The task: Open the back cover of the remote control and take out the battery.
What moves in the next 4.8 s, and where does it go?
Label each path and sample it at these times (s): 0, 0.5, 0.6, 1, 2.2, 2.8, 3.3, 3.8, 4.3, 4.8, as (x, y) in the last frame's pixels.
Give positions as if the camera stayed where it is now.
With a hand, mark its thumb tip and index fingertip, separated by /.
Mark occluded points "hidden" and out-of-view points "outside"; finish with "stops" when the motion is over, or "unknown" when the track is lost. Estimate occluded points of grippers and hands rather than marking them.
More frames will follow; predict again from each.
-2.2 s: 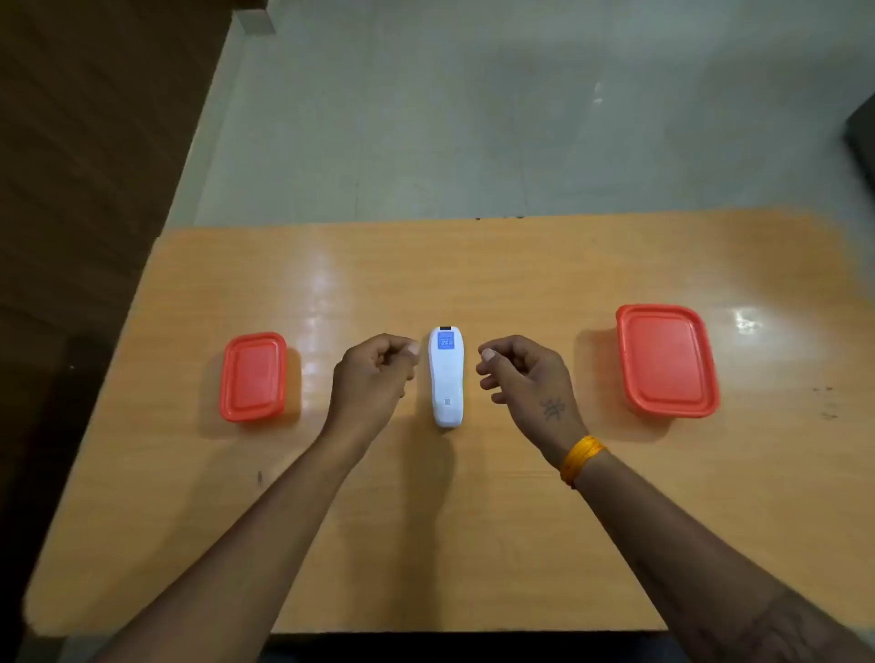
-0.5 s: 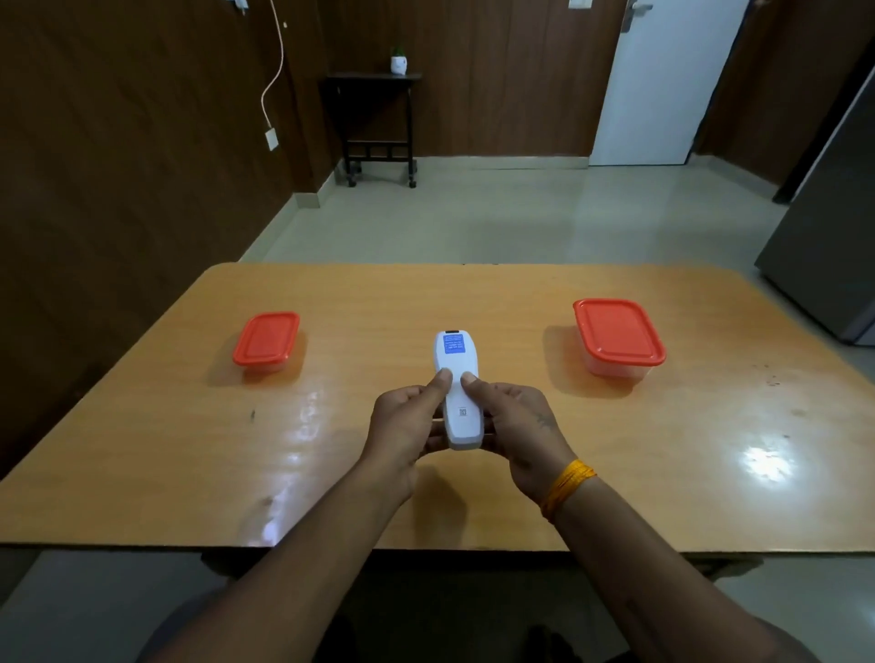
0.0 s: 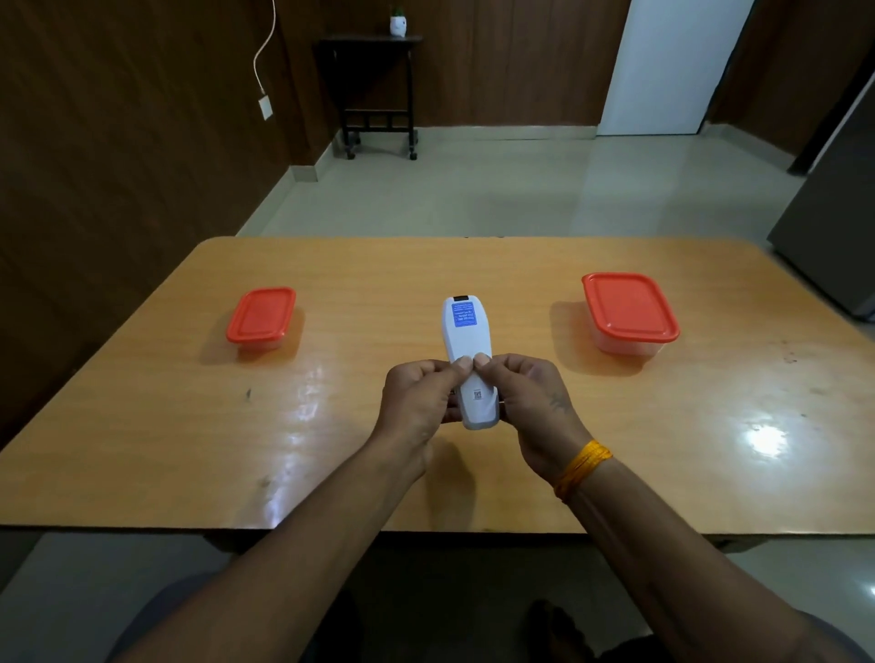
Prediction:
white remote control: (470, 358) (467, 367) (461, 370) (452, 368) (446, 402) (449, 410) (454, 408) (454, 408) (448, 412) (444, 412)
white battery cover: (477, 398) (478, 405) (477, 404) (481, 387) (535, 401) stops
blue battery: hidden hidden hidden (462, 399) (446, 431) (449, 430) (451, 425) (448, 425) hidden hidden
left hand: (467, 362)/(470, 372) (457, 356)/(464, 366) (455, 359)/(460, 367) (448, 364)/(448, 367) (439, 407)/(435, 391) (438, 416)/(436, 397) (440, 415)/(441, 410) (455, 416)/(443, 406) (424, 410)/(433, 396) (418, 415)/(421, 423)
right hand: (478, 357)/(469, 377) (477, 363)/(473, 376) (473, 366)/(490, 366) (468, 384)/(478, 380) (451, 410)/(455, 417) (459, 408)/(464, 405) (462, 408)/(465, 402) (468, 410)/(466, 405) (457, 420)/(450, 400) (453, 423)/(456, 404)

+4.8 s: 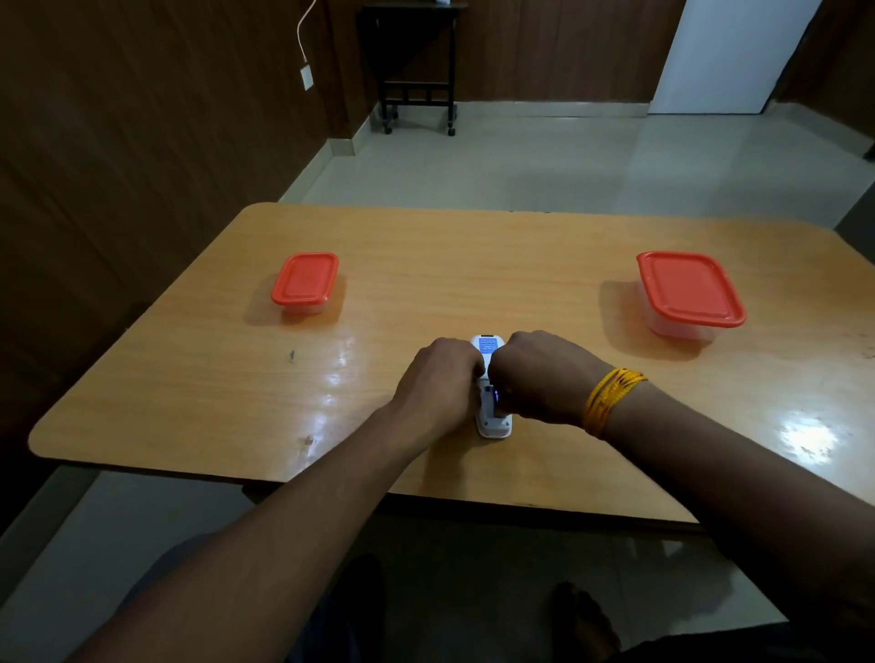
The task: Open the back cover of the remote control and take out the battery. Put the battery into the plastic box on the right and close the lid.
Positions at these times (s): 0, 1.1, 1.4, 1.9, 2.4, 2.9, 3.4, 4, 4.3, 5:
blue battery: hidden hidden (462, 379) (549, 394) (667, 411) (665, 412) (663, 407) stops
blue battery: (496, 399) (502, 398) (503, 398) (609, 386) (705, 406) (691, 394) (679, 406) stops
large red lid: (690, 287) (690, 287) (690, 287) (690, 287) (690, 287) (690, 287) (690, 287) (694, 285) (698, 287) (672, 301)
large clear plastic box: (684, 316) (684, 316) (684, 316) (684, 316) (684, 316) (684, 316) (684, 316) (684, 316) (688, 319) (660, 321)
left hand: (461, 385)/(464, 394) (464, 385)/(477, 371) (462, 388)/(475, 365) (550, 386)/(552, 377) (669, 391)/(681, 392) (666, 397)/(669, 397) (676, 391)/(662, 386) (696, 302)/(674, 300) (696, 323)/(668, 301) (650, 330)/(616, 301)
right hand: (498, 396)/(500, 377) (494, 402)/(496, 396) (506, 399)/(507, 391) (616, 399)/(613, 404) (700, 409)/(705, 416) (683, 395)/(698, 405) (707, 383)/(712, 401) (729, 307)/(732, 325) (746, 308)/(742, 322) (758, 311)/(735, 317)

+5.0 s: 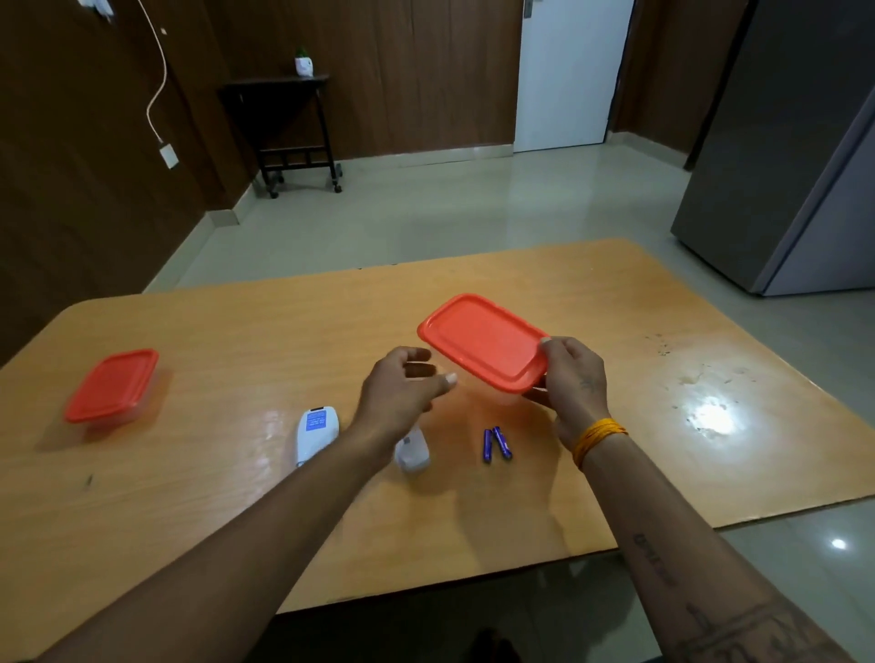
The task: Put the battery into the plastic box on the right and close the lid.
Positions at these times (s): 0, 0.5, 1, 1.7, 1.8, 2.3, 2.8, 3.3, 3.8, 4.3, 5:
blue battery: (487, 446) (487, 446) (487, 446) (487, 446) (487, 446) (487, 446) (487, 446) (487, 446) (487, 446) (489, 437) (451, 351)
blue battery: (502, 442) (502, 442) (502, 442) (502, 442) (502, 442) (502, 442) (502, 442) (502, 442) (502, 442) (499, 432) (469, 335)
large red lid: (484, 340) (413, 387) (381, 380) (381, 365) (377, 362) (402, 342) (546, 361) (563, 398) stops
large clear plastic box: (481, 360) (408, 422) (372, 408) (371, 403) (370, 400) (377, 396) (414, 372) (464, 352) (473, 361) (452, 368) (452, 368)
left hand: (454, 377)/(429, 352) (396, 444)/(368, 360) (400, 425)/(336, 352) (407, 430)/(337, 347) (408, 427)/(339, 349) (410, 418)/(346, 346) (445, 393)/(371, 336) (468, 362)/(429, 356) (462, 384)/(405, 344) (493, 439)/(481, 449) (445, 364)/(439, 366)
right hand: (547, 339)/(531, 348) (460, 361)/(449, 376) (431, 362)/(433, 359) (422, 349)/(420, 363) (406, 364)/(410, 362) (447, 358)/(445, 357) (589, 340)/(577, 355) (595, 360)/(596, 368) (587, 365)/(597, 357) (505, 437)/(511, 438) (472, 343)/(483, 349)

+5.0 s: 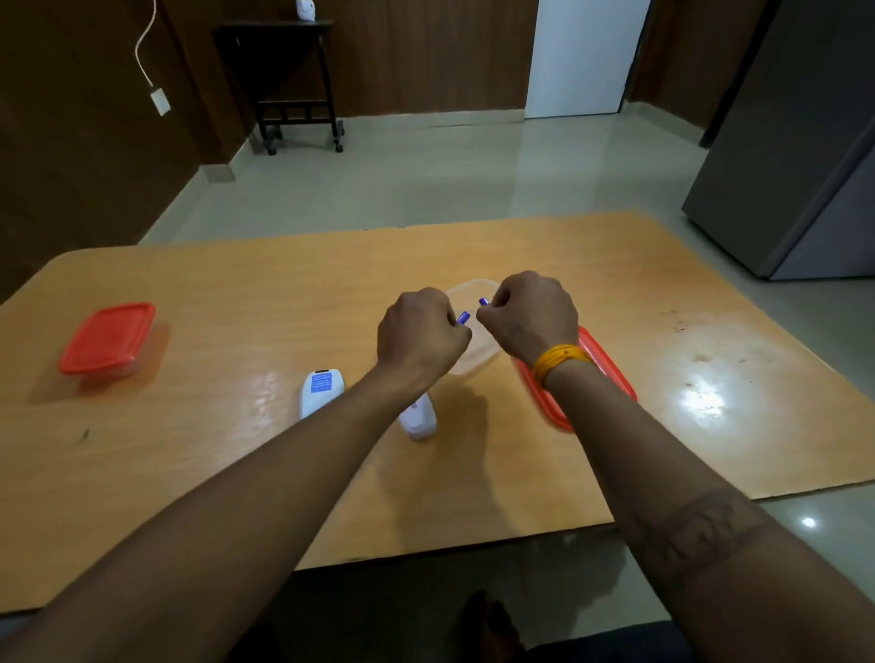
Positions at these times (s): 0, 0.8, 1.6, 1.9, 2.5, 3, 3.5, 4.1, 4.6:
blue battery: (463, 319) hidden (481, 357) hidden hidden hidden hidden hidden hidden
blue battery: (484, 302) hidden (493, 334) hidden hidden hidden hidden hidden hidden
large red lid: (581, 376) (581, 376) (594, 379) (551, 333) (475, 309) (474, 313) (474, 320) (482, 322) (462, 309)
large clear plastic box: (470, 328) (470, 328) (470, 328) (470, 328) (470, 328) (470, 328) (470, 328) (480, 346) (467, 336)
left hand: (458, 331)/(451, 333) (485, 333)/(493, 333) (553, 382)/(557, 374) (478, 284)/(489, 328) (425, 314)/(407, 307) (430, 306)/(416, 314) (430, 324)/(420, 320) (442, 332)/(430, 334) (453, 304)/(432, 332)
right hand: (486, 310)/(496, 318) (557, 321)/(557, 329) (621, 359)/(643, 334) (588, 349)/(581, 333) (540, 305)/(542, 298) (532, 305)/(527, 299) (530, 303)/(529, 300) (504, 309)/(514, 335) (507, 295)/(508, 317)

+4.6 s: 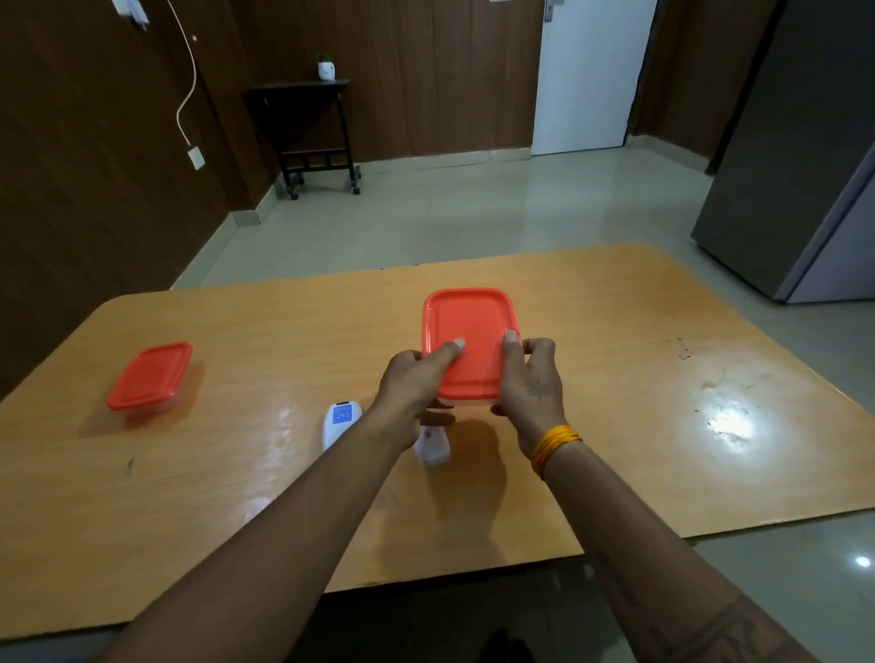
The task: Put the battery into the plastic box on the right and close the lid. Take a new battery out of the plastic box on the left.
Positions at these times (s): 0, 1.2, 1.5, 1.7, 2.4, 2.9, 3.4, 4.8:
large red lid: (470, 343) (450, 415) (457, 400) (480, 397) (572, 317) (634, 262) (646, 244) (641, 241)
large clear plastic box: (470, 369) (452, 437) (458, 420) (484, 416) (590, 336) (642, 279) (651, 261) (638, 261)
left hand: (462, 339)/(444, 364) (440, 336)/(434, 391) (436, 347)/(428, 386) (434, 397)/(423, 420) (536, 332)/(543, 341) (618, 275)/(615, 274) (640, 254)/(630, 257) (369, 363)/(391, 374)
right hand: (512, 328)/(515, 349) (474, 338)/(468, 395) (486, 326)/(479, 387) (511, 322)/(509, 374) (612, 337)/(631, 314) (670, 275)/(675, 270) (680, 250)/(681, 249) (447, 370)/(434, 380)

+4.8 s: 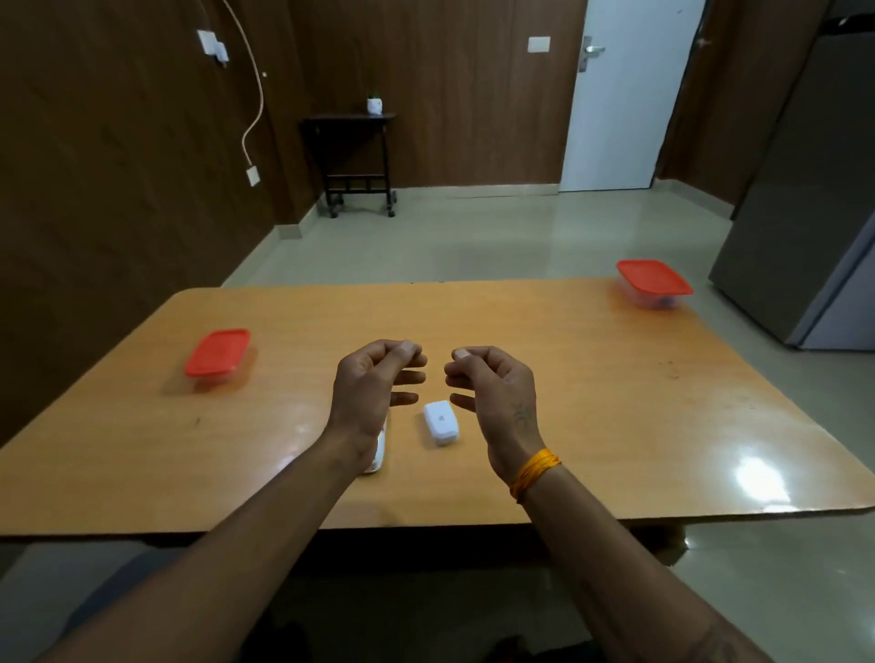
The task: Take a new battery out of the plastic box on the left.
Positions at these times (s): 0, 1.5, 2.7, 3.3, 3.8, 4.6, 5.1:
small red lid: (219, 351) (240, 355) (287, 376) (332, 365) (351, 377) (299, 436) (290, 446)
small clear plastic box: (221, 369) (202, 371) (256, 395) (278, 399) (241, 392) (227, 402) (208, 405)
red battery: hidden hidden (290, 398) (309, 404) (263, 395) (248, 394) (264, 400)
red battery: hidden hidden hidden (317, 406) (271, 395) (262, 396) (262, 396)
left hand: (405, 344)/(420, 355) (190, 369)/(189, 352) (303, 409)/(264, 373) (312, 416)/(281, 379) (279, 403)/(226, 376) (251, 390)/(239, 382) (243, 416)/(242, 427)
right hand: (463, 355)/(452, 362) (229, 367)/(231, 356) (291, 382)/(294, 378) (340, 355)/(338, 364) (367, 348)/(369, 375) (314, 395)/(317, 387) (295, 390)/(314, 389)

